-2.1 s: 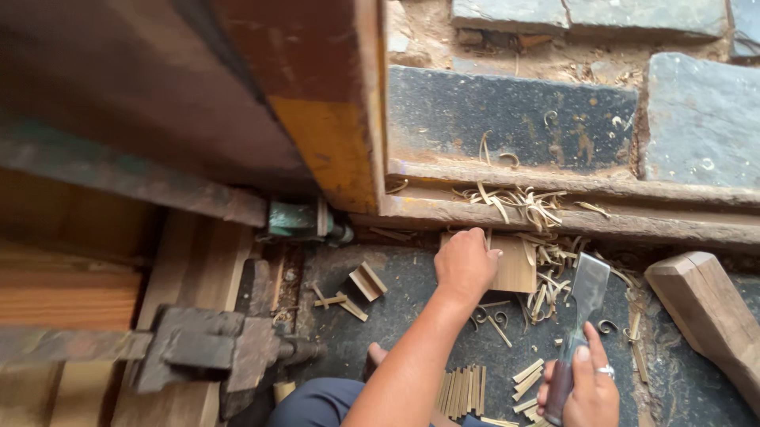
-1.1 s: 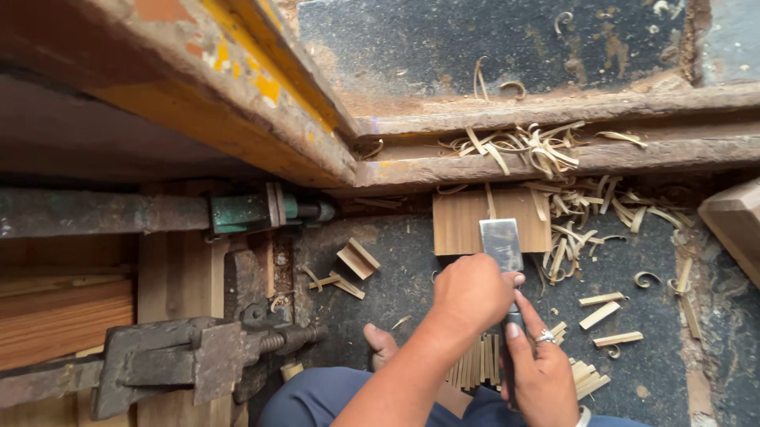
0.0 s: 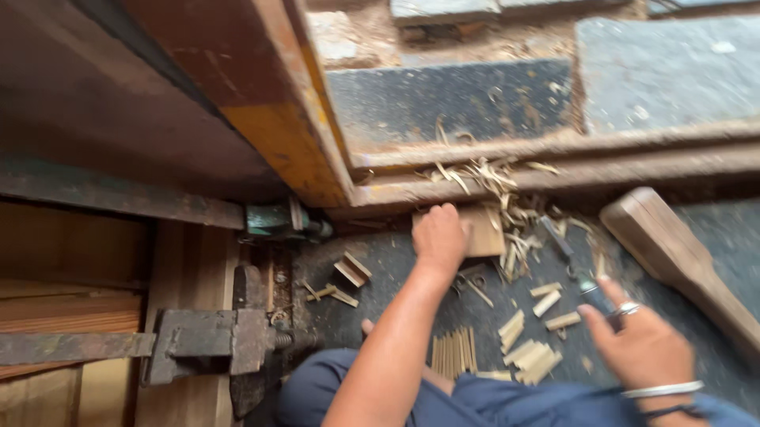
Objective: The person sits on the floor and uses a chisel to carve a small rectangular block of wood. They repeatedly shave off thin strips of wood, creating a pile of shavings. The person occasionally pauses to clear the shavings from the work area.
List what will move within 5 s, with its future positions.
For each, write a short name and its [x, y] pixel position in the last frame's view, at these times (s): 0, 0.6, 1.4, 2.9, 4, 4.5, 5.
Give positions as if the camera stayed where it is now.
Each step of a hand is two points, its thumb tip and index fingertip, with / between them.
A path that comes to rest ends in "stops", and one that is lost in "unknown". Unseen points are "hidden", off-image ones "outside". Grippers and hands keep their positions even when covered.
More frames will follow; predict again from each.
wide steel chisel with dark handle: [588, 287] [603, 279] [586, 289] stops
bunch of small wooden pegs: [454, 353] [454, 353] [531, 353] [559, 311] [446, 343] [450, 339] [440, 325]
left hand: [469, 220]/[449, 221] [504, 317]/[488, 310] [507, 273]/[503, 280] [510, 329]/[483, 325] [452, 318]/[435, 320] [465, 338]/[411, 331] [435, 326]/[403, 319]
right hand: [584, 314]/[603, 286] [584, 286]/[605, 263] [538, 344]/[500, 309] [553, 296]/[538, 288] [509, 295]/[524, 289] [497, 291]/[503, 286] [460, 326]/[463, 336]

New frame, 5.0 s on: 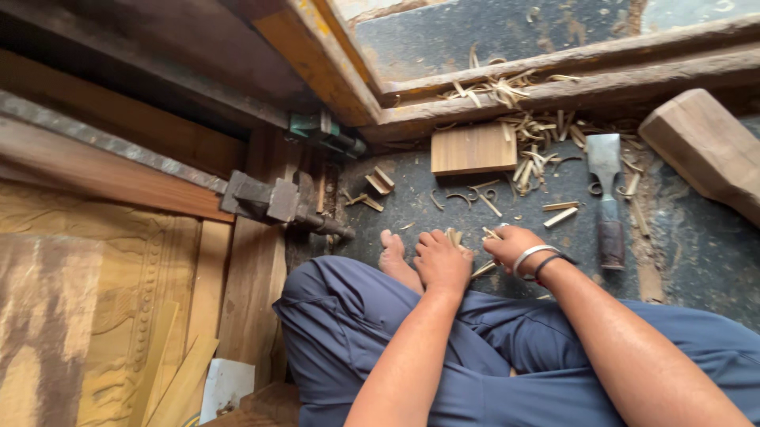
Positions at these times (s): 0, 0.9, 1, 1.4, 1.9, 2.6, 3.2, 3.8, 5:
bunch of small wooden pegs: [463, 241] [466, 235] [467, 234] [476, 223] [513, 225] [484, 229] [517, 276] [477, 334] [488, 378]
left hand: [467, 250]/[436, 239] [457, 241]/[443, 232] [457, 238]/[442, 230] [476, 225]/[469, 214] [515, 223]/[507, 215] [483, 234]/[491, 208] [548, 322]/[527, 250] [499, 344]/[506, 323] [506, 404]/[519, 375]
right hand: [478, 239]/[484, 252] [478, 240]/[486, 238] [477, 239]/[484, 237] [483, 209]/[475, 211] [520, 225]/[518, 219] [568, 244]/[526, 203] [540, 266]/[522, 238] [490, 240]/[492, 227] [504, 350]/[502, 332]

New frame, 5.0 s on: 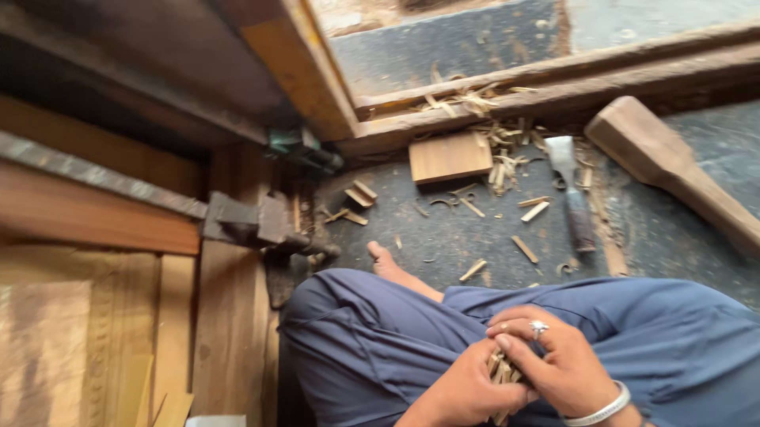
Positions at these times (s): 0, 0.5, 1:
bunch of small wooden pegs: [505, 370] [521, 404] [439, 330]
left hand: [530, 390]/[533, 361] [504, 351]/[545, 361] [458, 317]/[457, 294]
right hand: [513, 340]/[507, 323] [530, 407]/[524, 359] [601, 342]/[614, 301]

